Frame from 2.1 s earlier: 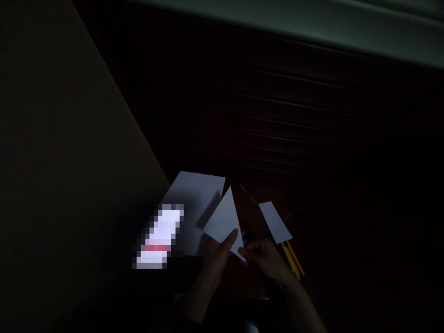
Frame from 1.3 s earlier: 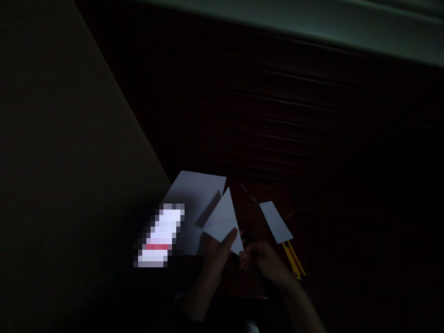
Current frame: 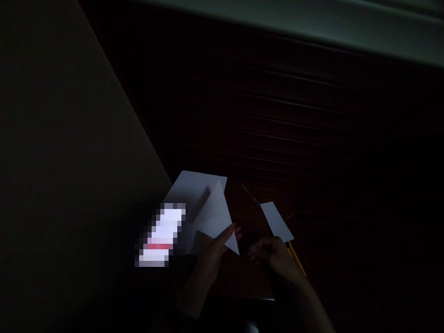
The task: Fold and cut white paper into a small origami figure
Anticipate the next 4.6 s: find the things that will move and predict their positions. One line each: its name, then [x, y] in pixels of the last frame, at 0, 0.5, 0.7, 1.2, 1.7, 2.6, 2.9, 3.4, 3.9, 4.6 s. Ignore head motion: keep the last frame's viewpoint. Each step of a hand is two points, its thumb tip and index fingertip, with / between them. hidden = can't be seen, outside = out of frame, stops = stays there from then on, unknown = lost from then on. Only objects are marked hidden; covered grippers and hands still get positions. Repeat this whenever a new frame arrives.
folded white origami paper: [215, 216] [249, 228] [245, 248] [241, 256] [240, 258] [229, 245] [242, 251] [251, 246] [240, 256] [233, 245]
left hand: [235, 229]/[233, 222] [241, 234]/[243, 232] [230, 228]/[237, 232] [245, 242]/[244, 238] [245, 246]/[242, 238] [231, 229]/[227, 228] [235, 252]/[239, 243] [229, 232]/[233, 228] [239, 236]/[241, 238] [228, 228]/[228, 233]
right hand: [252, 247]/[249, 252] [262, 233]/[259, 238] [260, 242]/[259, 247] [256, 247]/[254, 251] [253, 248]/[250, 252] [273, 260]/[270, 266] [265, 250]/[261, 231] [264, 242]/[264, 241] [257, 251]/[255, 255] [278, 256]/[276, 264]

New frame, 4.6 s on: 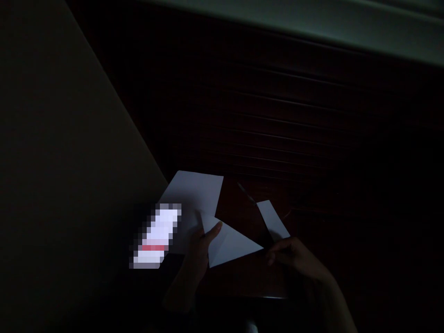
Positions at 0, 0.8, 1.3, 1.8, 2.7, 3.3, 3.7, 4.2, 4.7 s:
folded white origami paper: [228, 243] [251, 257] [268, 256] [269, 248] [258, 251] [256, 242] [251, 236] [243, 240] [245, 250]
left hand: [222, 226]/[223, 231] [231, 238]/[231, 241] [235, 255]/[236, 258] [220, 237]/[222, 236] [254, 280]/[250, 233] [251, 258]/[248, 230] [240, 242]/[240, 227] [230, 235]/[236, 233] [234, 244]/[239, 240]
right hand: [273, 253]/[270, 262] [270, 240]/[271, 238] [284, 227]/[287, 219] [286, 226]/[289, 218] [273, 224]/[275, 216] [277, 221]/[271, 214] [268, 227]/[265, 216] [261, 240]/[257, 231] [264, 249]/[258, 244]

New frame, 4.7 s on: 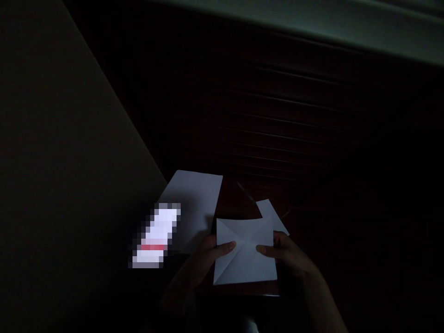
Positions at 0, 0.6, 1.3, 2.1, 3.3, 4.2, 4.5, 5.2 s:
folded white origami paper: [245, 250] [245, 256] [244, 244] [247, 268] [246, 268] [245, 270] stops
left hand: [234, 243]/[239, 239] [224, 239]/[229, 234] [226, 228]/[221, 223] [237, 238]/[237, 231] [236, 237]/[236, 229] [234, 236]/[235, 233] stops
right hand: [264, 248]/[258, 243] [267, 249]/[263, 249] [265, 260]/[256, 225] [246, 238]/[242, 244] [246, 237]/[241, 244] [247, 235]/[242, 240] [252, 233]/[249, 242] [253, 234]/[249, 238]

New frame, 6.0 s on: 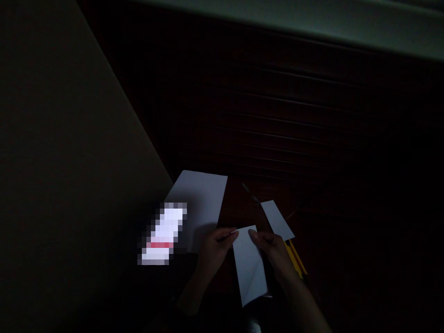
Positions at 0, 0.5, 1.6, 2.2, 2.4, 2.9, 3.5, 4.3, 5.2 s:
folded white origami paper: [250, 265] [251, 263] [247, 277] [245, 267] [245, 268] [245, 264] [252, 287] [268, 275] [243, 268]
left hand: [237, 233]/[237, 229] [234, 231]/[235, 227] [243, 245]/[241, 245] [236, 237]/[234, 240] [237, 237]/[235, 241] [236, 236]/[234, 240] [248, 267]/[249, 269] [237, 257]/[240, 261] [238, 250]/[238, 251]
right hand: [257, 235]/[251, 241] [257, 236]/[254, 244] [251, 255]/[254, 264] [258, 256]/[261, 267] [258, 256]/[263, 267] [268, 244]/[264, 238] [254, 267]/[254, 270] [274, 256]/[275, 264] [276, 253]/[275, 260]

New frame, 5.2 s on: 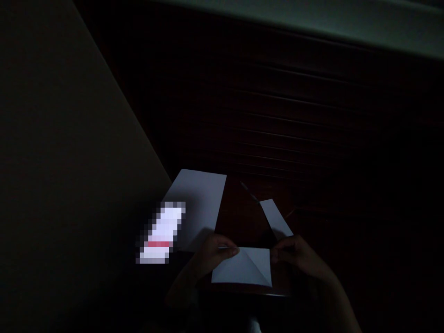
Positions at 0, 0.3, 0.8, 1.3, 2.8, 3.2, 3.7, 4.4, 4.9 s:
folded white origami paper: [243, 266] [246, 230] [254, 248] [252, 246] [251, 244] [249, 247] [248, 249] stops
left hand: [238, 249]/[238, 250] [236, 232]/[238, 227] [244, 242]/[245, 246] [241, 241]/[242, 236] [242, 237]/[242, 230] [241, 237]/[242, 230] [241, 237]/[242, 231] stops
right hand: [276, 252]/[275, 259] [269, 233]/[262, 227] [259, 243]/[256, 242] [262, 244]/[255, 237] [259, 233]/[257, 226] [256, 234]/[257, 231] stops

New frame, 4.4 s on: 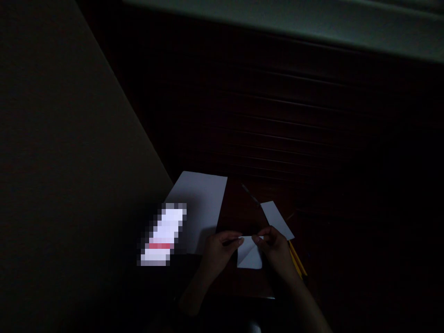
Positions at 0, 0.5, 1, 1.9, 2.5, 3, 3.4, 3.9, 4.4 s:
folded white origami paper: [250, 253] [250, 253] [249, 255] [251, 254] [247, 265] [242, 278] [235, 263] [242, 267] [234, 248]
left hand: [242, 239]/[242, 236] [241, 240]/[243, 236] [241, 239]/[243, 237] [241, 240]/[241, 236] [243, 243]/[245, 240] [247, 249]/[246, 256] [235, 236]/[234, 242] [244, 241]/[244, 247] [230, 228]/[231, 233]
right hand: [257, 236]/[260, 236] [256, 237]/[259, 236] [259, 238]/[260, 244] [262, 236]/[260, 240] [254, 251]/[255, 258] [247, 258]/[250, 268] [265, 242]/[261, 246] [249, 250]/[250, 260] [260, 240]/[255, 238]

